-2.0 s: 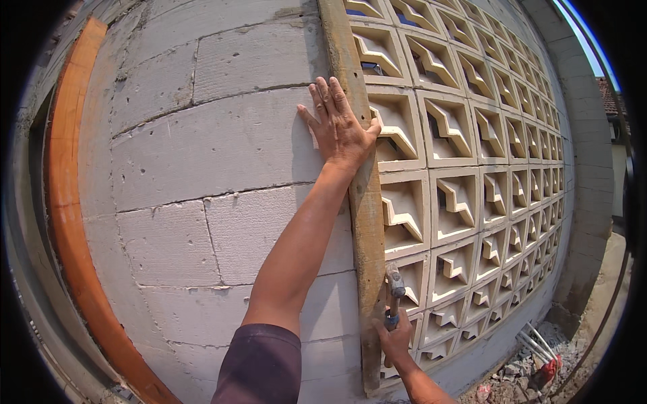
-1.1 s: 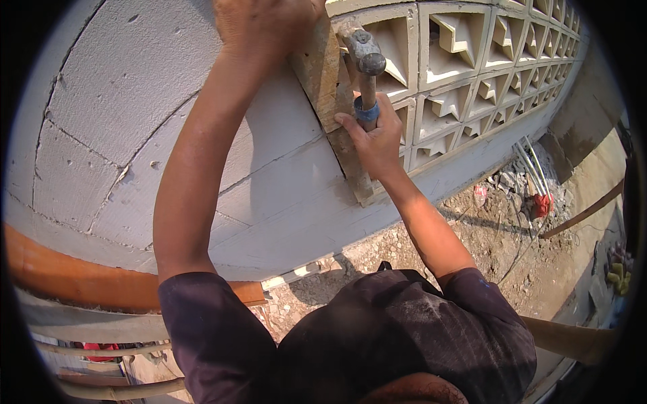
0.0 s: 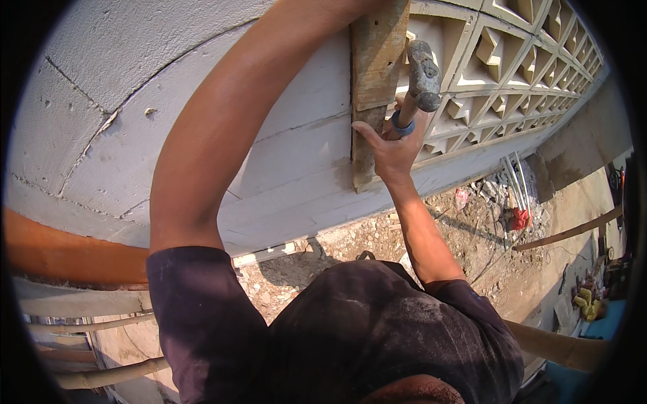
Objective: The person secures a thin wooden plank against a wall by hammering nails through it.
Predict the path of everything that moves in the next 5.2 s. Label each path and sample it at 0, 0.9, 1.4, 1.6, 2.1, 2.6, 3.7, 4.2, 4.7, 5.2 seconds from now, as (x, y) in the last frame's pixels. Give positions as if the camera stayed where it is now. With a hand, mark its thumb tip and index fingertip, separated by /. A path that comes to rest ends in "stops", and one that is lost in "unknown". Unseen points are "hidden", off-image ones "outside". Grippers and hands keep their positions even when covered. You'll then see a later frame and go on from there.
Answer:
ball-peen hammer with blue band: (409, 105) (460, 115) (495, 81) (501, 64) (456, 32) (448, 41) (437, 40) (392, 107) (355, 123) (377, 124)
thin metal nail: hidden hidden (427, 63) (422, 41) (379, 45) hidden (396, 28) hidden hidden hidden
left hand: outside outside outside outside outside outside (370, 26)/(384, 24) (360, 16)/(362, 19) (371, 14)/(376, 14) (371, 11)/(377, 6)
right hand: (359, 121)/(398, 100) (416, 123)/(412, 108) (436, 67)/(428, 60) (434, 52)/(429, 44) (400, 46)/(396, 42) (395, 49)/(391, 48) (390, 32)/(377, 36) (371, 121)/(372, 123) (351, 141)/(359, 134) (365, 148)/(371, 134)

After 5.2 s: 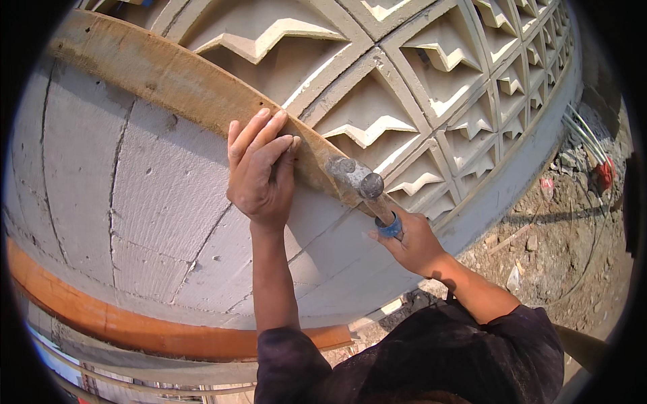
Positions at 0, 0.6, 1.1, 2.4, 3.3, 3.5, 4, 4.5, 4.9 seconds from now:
ball-peen hammer with blue band: (378, 205) (411, 195) (401, 201) (397, 210) (391, 195) (393, 192) (392, 198) (448, 221) (442, 224)
left hand: (295, 139)/(291, 139) (297, 136)/(293, 134) (296, 136)/(293, 134) (298, 136)/(295, 136) (302, 136)/(291, 124) (281, 134)/(275, 116) (220, 47)/(124, 65) (215, 50)/(123, 69) (218, 52)/(122, 70)
right hand: (373, 233)/(377, 217) (406, 235)/(412, 214) (399, 235)/(401, 204) (380, 235)/(386, 205) (391, 222)/(399, 214) (392, 218)/(398, 210) (393, 222)/(401, 210) (400, 221)/(411, 208) (400, 207)/(407, 191)

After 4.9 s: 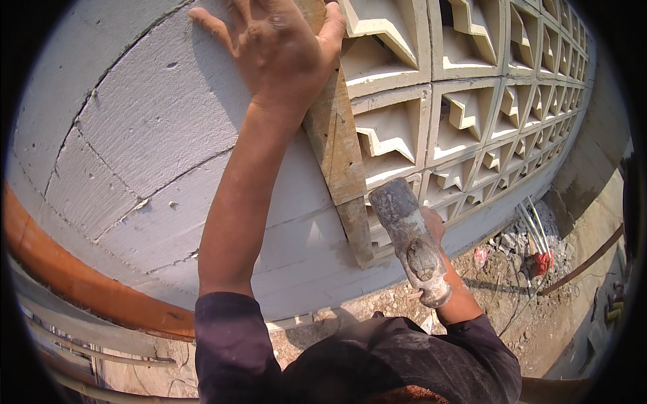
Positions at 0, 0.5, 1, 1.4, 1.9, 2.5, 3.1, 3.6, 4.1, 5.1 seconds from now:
ball-peen hammer with blue band: (414, 242) (394, 172) (399, 199) (380, 155) (380, 162) (416, 244) (407, 388) (386, 383) (382, 393) (366, 382)
left hand: (326, 6)/outside (328, 7)/outside (329, 1)/outside (326, 4)/outside (333, 4)/outside (330, 3)/outside (338, 311)/(335, 297) (335, 344)/(334, 342) (370, 320)/(369, 321) (352, 356)/(353, 352)
right hand: (382, 217)/(392, 205) (380, 202)/(397, 193) (381, 201)/(396, 194) (377, 188)/(390, 182) (377, 188)/(389, 181) (408, 263)/(411, 263) (392, 396)/outside (376, 388)/(377, 396) (368, 397)/(374, 402) (357, 389)/(358, 395)

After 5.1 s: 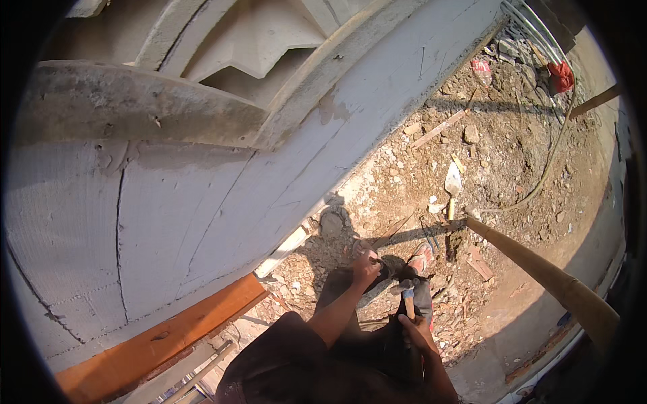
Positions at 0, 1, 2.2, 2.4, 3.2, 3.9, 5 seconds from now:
ball-peen hammer with blue band: (408, 300) (416, 214) (480, 178) (538, 204) (429, 179) (184, 244) (116, 153)
right hand: (400, 316)/(405, 323) (407, 257)/(416, 264) (441, 264)/(450, 250) (462, 323)/(470, 290) (363, 331)/(419, 295) (240, 371)/(232, 276) (163, 103)/outside

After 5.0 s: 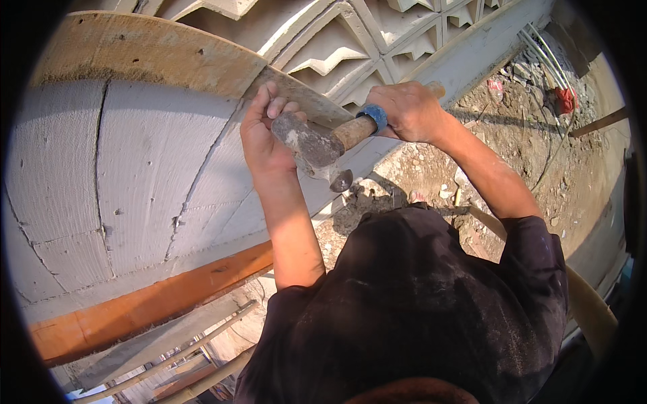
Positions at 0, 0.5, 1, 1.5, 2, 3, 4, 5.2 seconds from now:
ball-peen hammer with blue band: (352, 132) (356, 128) (403, 106) (406, 113) (430, 113) (363, 45) (389, 99) (394, 135)
left hand: (260, 84)/(274, 82) (263, 89)/(273, 84) (265, 95)/(264, 99) (263, 85)/(263, 93) (283, 78)/(277, 88) (280, 81)/(269, 88) (248, 81)/(242, 92) (248, 84)/(242, 93)
right hand: (370, 127)/(372, 102) (372, 120)/(372, 98) (396, 127)/(400, 118) (407, 123)/(409, 113) (422, 134)/(436, 142) (361, 77)/(369, 70) (379, 109)/(392, 94) (403, 127)/(406, 106)

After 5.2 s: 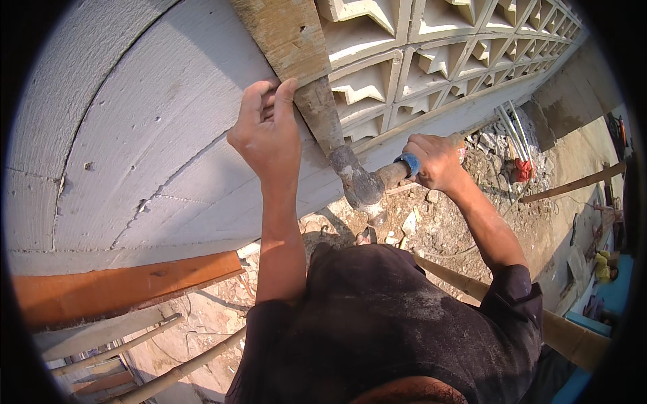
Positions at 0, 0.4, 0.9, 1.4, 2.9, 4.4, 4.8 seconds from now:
ball-peen hammer with blue band: (392, 174) (388, 160) (393, 154) (396, 183) (423, 149) (434, 147) (426, 154)
left hand: (291, 83)/(278, 88) (291, 84)/(278, 86) (291, 85)/(278, 88) (291, 87)/(277, 90) (289, 93)/(285, 96) (303, 99)/(350, 89) (337, 168)/(357, 174)
right hand: (401, 169)/(410, 152) (406, 152)/(407, 135) (406, 143)/(410, 126) (410, 147)/(410, 135) (408, 164)/(413, 174) (424, 159)/(426, 156) (412, 170)/(415, 167)

